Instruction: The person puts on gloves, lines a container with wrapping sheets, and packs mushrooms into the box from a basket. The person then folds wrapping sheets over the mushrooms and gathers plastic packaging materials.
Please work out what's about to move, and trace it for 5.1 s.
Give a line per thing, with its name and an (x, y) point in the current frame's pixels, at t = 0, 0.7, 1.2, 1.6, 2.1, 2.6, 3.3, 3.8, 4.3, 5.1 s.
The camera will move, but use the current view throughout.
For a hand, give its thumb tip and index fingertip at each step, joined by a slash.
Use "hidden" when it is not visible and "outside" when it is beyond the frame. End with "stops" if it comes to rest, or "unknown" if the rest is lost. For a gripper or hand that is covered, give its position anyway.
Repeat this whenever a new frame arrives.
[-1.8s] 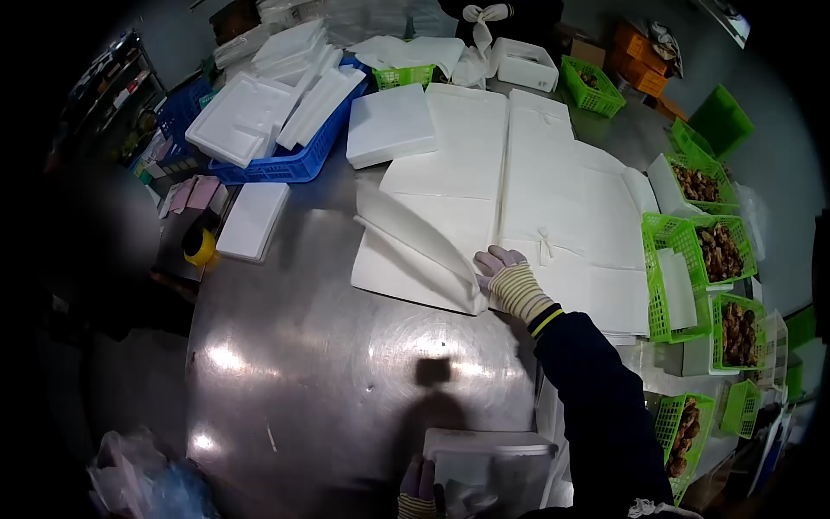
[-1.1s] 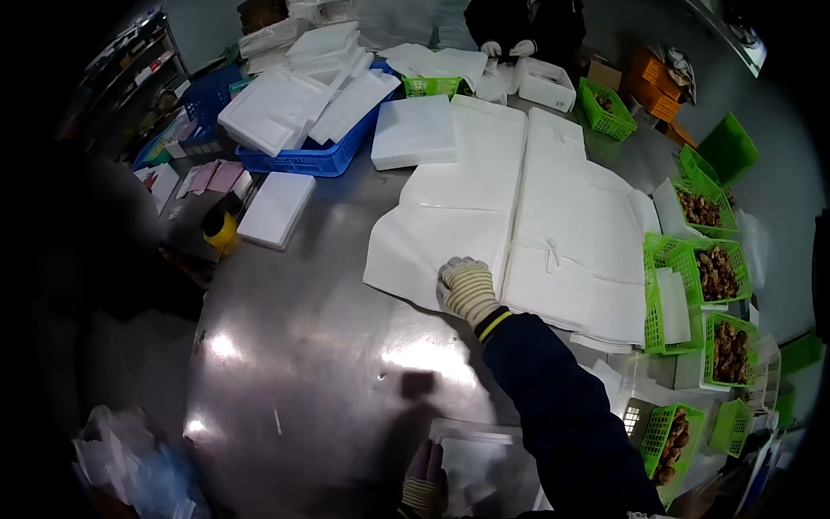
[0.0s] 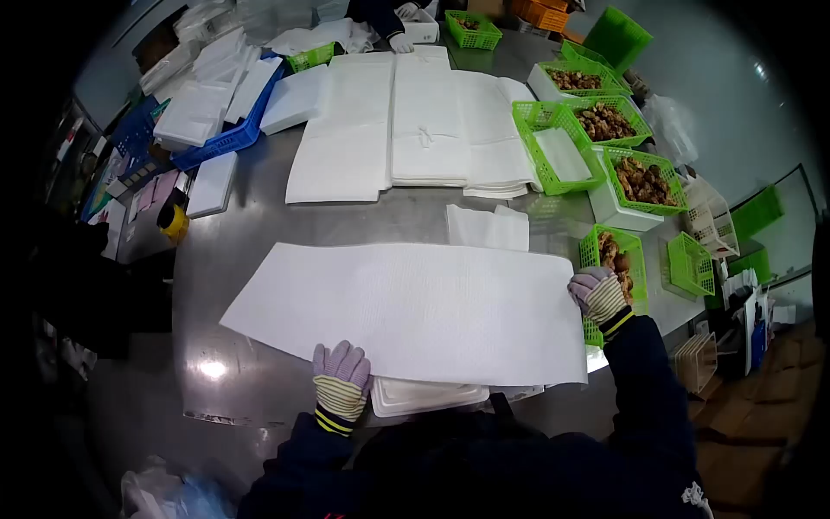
wide white wrapping sheet: (418, 311) (423, 328) (423, 337) (429, 332) (500, 321) stops
long narrow white wrapping sheet: (428, 130) (428, 130) (428, 130) (428, 130) (428, 130) (424, 135) (423, 221) (427, 234) (420, 243) (417, 278)
white foam box: (428, 393) (428, 393) (418, 336) stops
left hand: (365, 374)/(365, 364) (410, 382)/(404, 332) (379, 353)/(359, 334) (406, 384)/(397, 342) (397, 314)/(371, 281) (392, 311)/(372, 280) (389, 309)/(386, 294) (365, 311)/(375, 295) (354, 308)/(353, 286) (435, 411)/(434, 388)
right hand: (575, 292)/(574, 287) (444, 353)/(436, 332) (457, 346)/(478, 328) (455, 348)/(476, 328) (463, 219)/(469, 205) (426, 169)/(429, 164) (474, 261)/(445, 283) (510, 298)/(495, 289) (485, 313)/(486, 295) (423, 340)/(404, 328)

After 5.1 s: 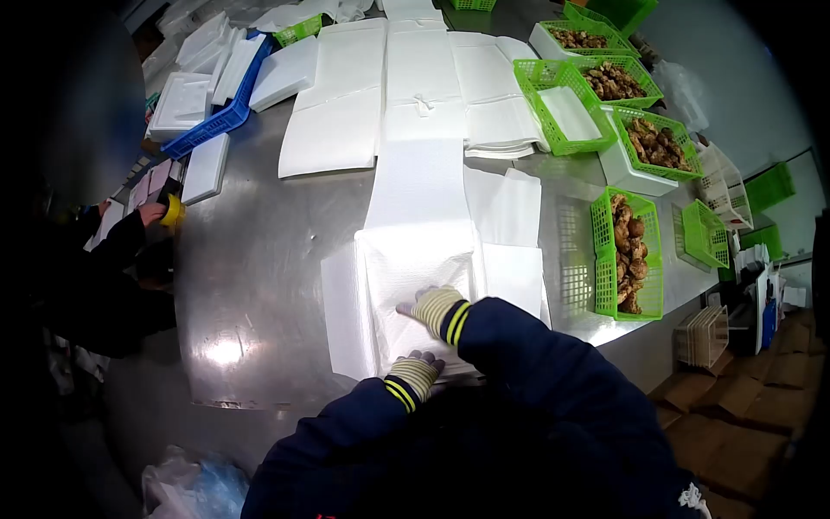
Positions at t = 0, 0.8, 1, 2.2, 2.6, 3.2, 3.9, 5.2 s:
green plastic basket of mushrooms: (628, 254) (628, 254) (628, 254) (590, 278) stops
brown mushroom with reddish cap: hidden hidden hidden hidden (597, 268) (439, 349) stops
left hand: (441, 388)/(439, 363) (409, 385)/(409, 363) (411, 389)/(409, 365) (421, 386)/(427, 360) (421, 384)/(433, 361) (414, 380)/(406, 360) (413, 350)/(403, 330) (436, 363)/(428, 333)
right hand: (426, 313)/(405, 300) (453, 378)/(447, 358) (573, 293)/(594, 272) (581, 259)/(599, 246) (608, 268)/(603, 250) (455, 360)/(447, 336) (459, 318)/(457, 312) (458, 351)/(455, 335)

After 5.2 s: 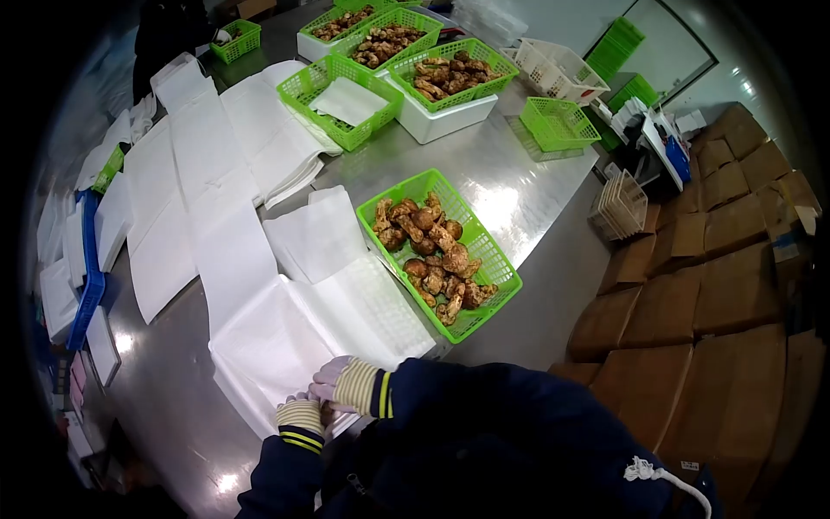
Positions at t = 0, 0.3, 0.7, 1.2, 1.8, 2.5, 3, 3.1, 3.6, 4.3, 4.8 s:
long narrow white wrapping sheet: (259, 311) (262, 320) stops
slender brown mushroom: hidden hidden hidden hidden (451, 281) (297, 411) (308, 407) stops
left hand: (334, 414)/(314, 391) (355, 398)/(336, 365) (355, 397)/(337, 366) (325, 405)/(298, 380) (304, 409)/(291, 394) (281, 421)/(258, 407) (297, 409)/(293, 398) (297, 411)/(297, 402) (299, 406)/(296, 396) (293, 402)/(294, 400) (314, 407)/(306, 392)
right hand: (334, 399)/(323, 387) (479, 292)/(478, 286) (469, 258)/(473, 259) (465, 267)/(477, 249) (454, 297)/(450, 288) (321, 406)/(306, 399) (331, 385)/(329, 376) (335, 385)/(334, 376) (319, 369)/(316, 361) (324, 380)/(325, 374) (360, 332)/(352, 323)

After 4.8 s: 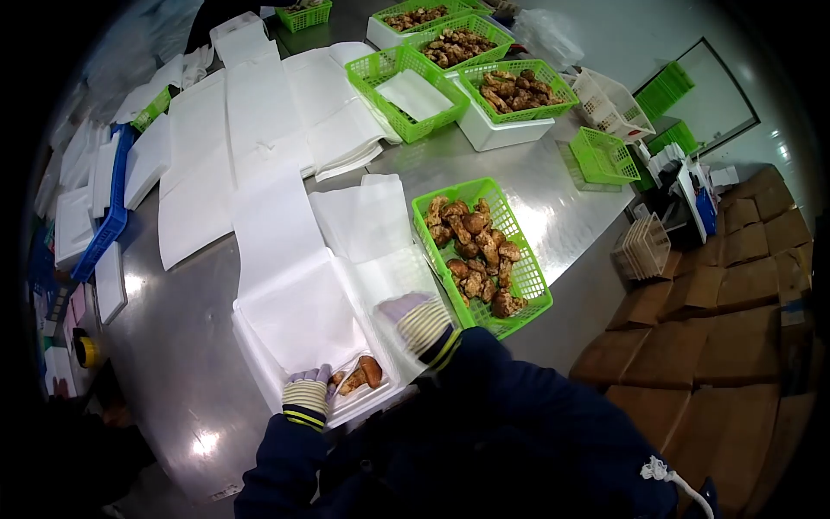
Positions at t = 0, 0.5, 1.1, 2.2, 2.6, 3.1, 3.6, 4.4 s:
thick brown mushroom: (507, 304) (501, 261) (330, 361) (342, 354) stops
small brown mushroom: hidden hidden hidden hidden hidden (471, 282) (456, 278) (310, 356)
left hand: (331, 386)/(325, 370) (318, 380)/(313, 365) (329, 391)/(320, 378) (303, 357)/(303, 355) (308, 368)/(306, 368) (302, 373)/(306, 354) (252, 380)/(242, 362) (311, 355)/(305, 345)
right hand: (400, 319)/(392, 309) (491, 263)/(498, 250) (338, 358)/(326, 348) (337, 325)/(336, 320) (335, 353)/(336, 345) (467, 278)/(469, 263) (445, 279)/(451, 250) (341, 348)/(341, 338)

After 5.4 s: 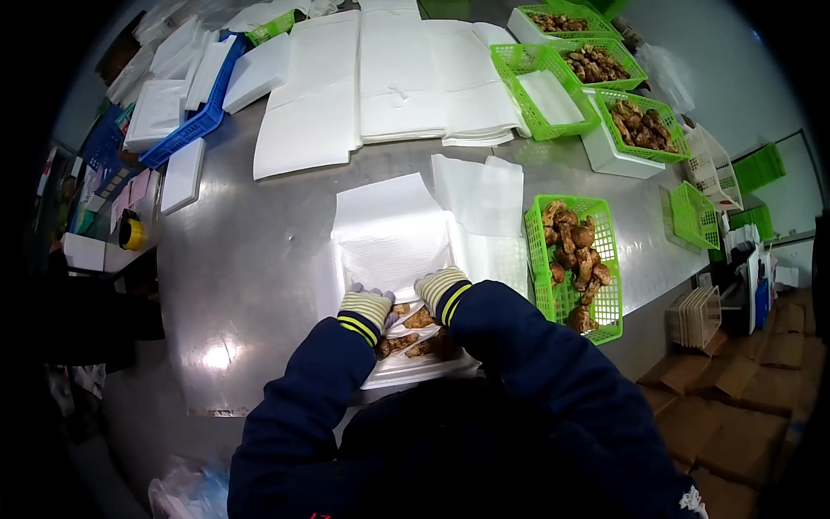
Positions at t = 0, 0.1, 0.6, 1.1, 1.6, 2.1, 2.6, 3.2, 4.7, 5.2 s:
long curved brown mushroom: hidden hidden (577, 268) (555, 269) (432, 278) (426, 271) (406, 280) (568, 268) (561, 311) (561, 311)
left hand: (389, 313)/(385, 300) (389, 320)/(385, 302) (390, 317)/(390, 285) (423, 318)/(417, 283) (427, 288)/(411, 259) (399, 271)/(399, 274) (386, 301)/(387, 287) (386, 316)/(384, 295) (421, 296)/(425, 271) (409, 300)/(413, 277)
right hand: (424, 298)/(425, 289) (422, 306)/(424, 296) (562, 274)/(558, 254) (559, 283)/(570, 256) (448, 290)/(471, 281) (450, 265)/(446, 250) (421, 285)/(411, 270) (555, 293)/(572, 261) (516, 293)/(513, 283) (445, 295)/(434, 279)

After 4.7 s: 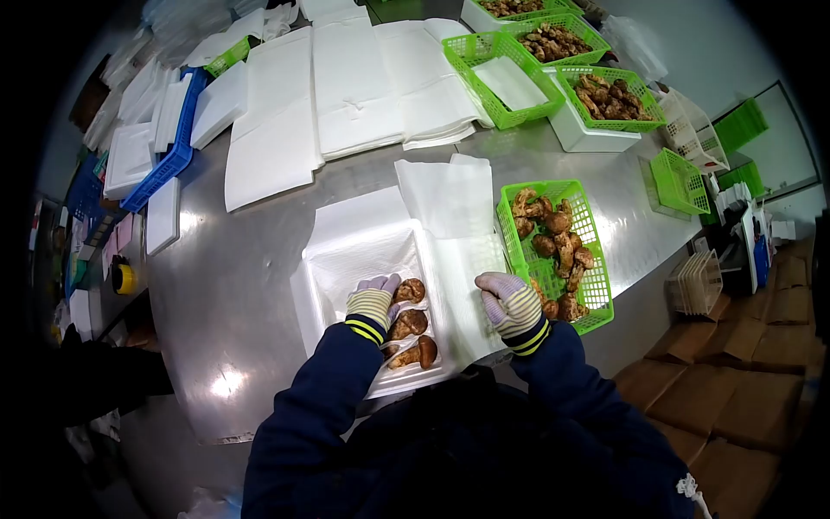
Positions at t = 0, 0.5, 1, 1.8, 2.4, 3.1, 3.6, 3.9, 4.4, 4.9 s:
round-capped brown mushroom: (407, 291) (392, 300) (395, 294) (391, 301) stops
left hand: (395, 306)/(397, 281) (385, 311)/(386, 289) (382, 305)/(383, 286) (366, 305)/(375, 279) (355, 293)/(351, 294) (358, 297)/(356, 291) (349, 310)/(346, 308) (346, 312)/(350, 301) (373, 335)/(368, 326) (405, 309)/(385, 273)
right hand: (485, 294)/(480, 284) (415, 304)/(401, 289) (406, 281)/(402, 278) (402, 292)/(394, 281) (395, 300)/(389, 291) (401, 278)/(397, 274) (398, 305)/(401, 296) (397, 304)/(391, 289) (476, 302)/(466, 291) (489, 312)/(480, 297)

